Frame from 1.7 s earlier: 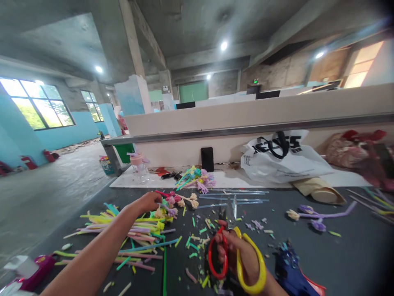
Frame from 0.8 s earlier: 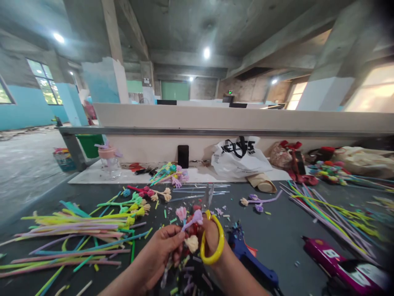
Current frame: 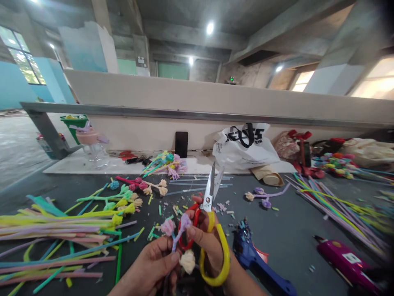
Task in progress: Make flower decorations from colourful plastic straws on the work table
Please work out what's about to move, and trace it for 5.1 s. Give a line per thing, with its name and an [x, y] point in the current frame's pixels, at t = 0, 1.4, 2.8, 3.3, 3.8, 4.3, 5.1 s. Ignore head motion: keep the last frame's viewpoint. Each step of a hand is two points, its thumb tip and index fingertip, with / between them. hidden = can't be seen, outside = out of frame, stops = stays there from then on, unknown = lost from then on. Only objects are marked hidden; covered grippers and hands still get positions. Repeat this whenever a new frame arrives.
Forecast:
scissors with red and yellow handles: [206, 219] [201, 233] [196, 226] [201, 224] [200, 228] [197, 232] [179, 233]
straw flower sprig with pink, purple and cream blooms: [176, 240] [171, 251] [163, 235] [174, 249] [163, 225] [150, 235] [142, 212]
left hand: [181, 252]/[178, 257] [174, 253]/[176, 276] [172, 242]/[175, 236] [179, 253]/[184, 254] [167, 242]/[167, 232] [169, 239]/[169, 241] [148, 222]/[147, 215]
right hand: [192, 228]/[199, 200] [193, 244]/[189, 209] [183, 237]/[184, 209] [190, 229]/[190, 205] [190, 230]/[187, 209] [181, 245]/[185, 212] [179, 245]/[175, 221]

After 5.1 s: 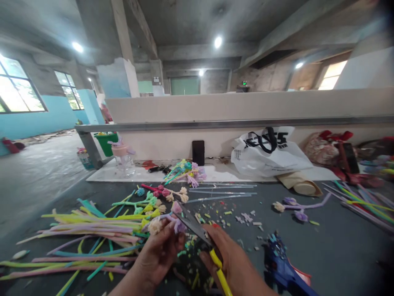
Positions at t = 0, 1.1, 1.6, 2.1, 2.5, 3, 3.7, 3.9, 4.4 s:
scissors with red and yellow handles: [205, 242] [252, 246] [243, 245] [235, 245] [230, 245] [245, 242] [244, 245] [245, 243] [236, 248]
straw flower sprig with pink, purple and cream blooms: [167, 219] [181, 232] [173, 236] [184, 235] [179, 230] [202, 262] [218, 267] [221, 257] [208, 260]
left hand: [176, 227]/[174, 220] [195, 245]/[196, 238] [191, 248]/[194, 243] [191, 249]/[194, 246] [189, 242]/[190, 240] [214, 283]/[204, 291] [202, 254]/[209, 285] [204, 257]/[203, 261] [211, 274]/[213, 273]
right hand: [206, 254]/[200, 228] [267, 259]/[226, 228] unknown

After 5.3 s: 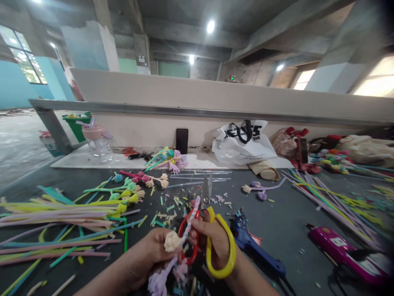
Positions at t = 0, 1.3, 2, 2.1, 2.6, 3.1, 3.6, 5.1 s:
scissors with red and yellow handles: [206, 220] [212, 217] [203, 217] [202, 216] [206, 214] [210, 217] [212, 219] [196, 219]
straw flower sprig with pink, purple and cream blooms: [178, 250] [185, 254] [156, 213] [155, 211] [167, 211] [179, 224] [181, 224] [148, 213]
left hand: [186, 249]/[182, 259] [186, 261]/[185, 261] [170, 221]/[175, 225] [166, 216]/[171, 223] [174, 224]/[177, 232] [183, 240]/[184, 253] [184, 240]/[182, 250] [151, 216]/[150, 225]
right hand: [192, 221]/[194, 220] [201, 211]/[202, 218] [190, 217]/[188, 224] [191, 217]/[188, 223] [195, 215]/[191, 210] [194, 224]/[201, 200] [190, 229]/[201, 204] [192, 225]/[192, 205]

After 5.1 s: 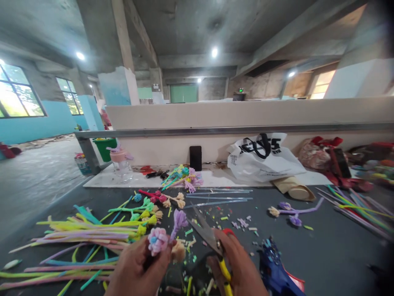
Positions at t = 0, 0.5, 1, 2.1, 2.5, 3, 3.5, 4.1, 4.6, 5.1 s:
scissors with red and yellow handles: [218, 250] [214, 252] [216, 253] [219, 263] [223, 254] [219, 256] [206, 262] [203, 258] stops
straw flower sprig with pink, purple and cream blooms: [169, 240] [174, 247] [179, 253] [199, 268] [198, 252] [191, 255] [159, 223] [165, 225] stops
right hand: [214, 257]/[212, 232] [214, 258]/[210, 234] [215, 260]/[211, 233] [210, 293]/[203, 255] [211, 275]/[209, 241] [215, 269]/[209, 237] [206, 275]/[200, 247] [204, 274]/[202, 246] [201, 274]/[200, 245] [201, 272]/[199, 246]

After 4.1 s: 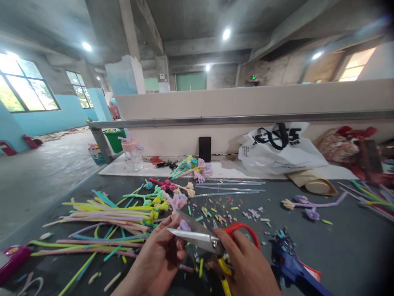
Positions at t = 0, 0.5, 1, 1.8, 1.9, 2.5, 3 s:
scissors with red and yellow handles: [215, 243] [214, 243] [213, 245] [213, 245] [212, 246] [224, 240] [217, 245]
left hand: [183, 223]/[180, 219] [183, 224]/[179, 223] [180, 222]/[178, 226] [182, 225]/[178, 226] [182, 223]/[179, 226] [177, 212]/[177, 212] [180, 223]/[175, 224]
right hand: [216, 258]/[214, 232] [213, 258]/[213, 231] [213, 256]/[212, 233] [217, 259]/[211, 239] [218, 258]/[211, 238] [221, 252]/[218, 229] [217, 257]/[214, 233]

